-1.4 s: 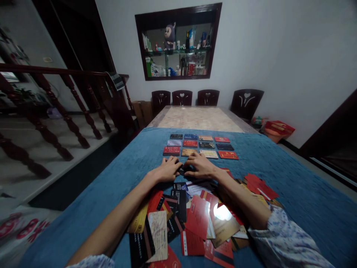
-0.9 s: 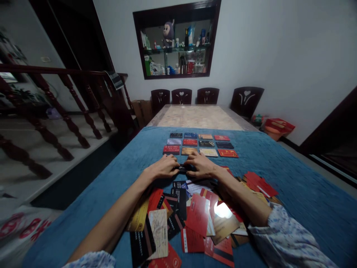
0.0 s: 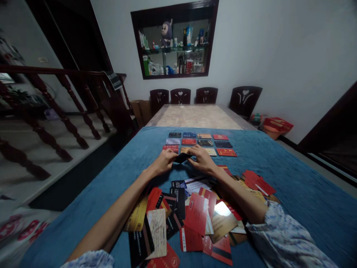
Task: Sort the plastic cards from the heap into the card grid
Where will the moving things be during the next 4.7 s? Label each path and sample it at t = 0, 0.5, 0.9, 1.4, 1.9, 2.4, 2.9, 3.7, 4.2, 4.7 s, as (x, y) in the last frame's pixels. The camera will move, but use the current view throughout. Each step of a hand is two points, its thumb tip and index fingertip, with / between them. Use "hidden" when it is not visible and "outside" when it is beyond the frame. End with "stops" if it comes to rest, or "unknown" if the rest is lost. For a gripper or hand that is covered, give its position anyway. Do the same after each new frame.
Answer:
black plastic card with white lettering: (182, 158) (183, 156) (182, 158) (180, 159) (179, 159) (180, 159) (179, 159) (179, 160) (179, 155) (176, 148)
left hand: (172, 159)/(178, 162) (173, 158)/(177, 159) (174, 159)/(178, 156) (173, 160)/(176, 160) (170, 161)/(175, 158) (171, 165)/(175, 157) (171, 166)/(175, 155) (172, 165)/(176, 155) (171, 162)/(175, 153) (169, 154)/(172, 148)
right hand: (188, 158)/(186, 158) (186, 154)/(183, 152) (184, 156)/(182, 156) (184, 159)/(182, 158) (188, 160)/(183, 156) (189, 164)/(182, 153) (189, 164)/(183, 152) (189, 165)/(184, 153) (187, 162)/(182, 150) (183, 155)/(181, 146)

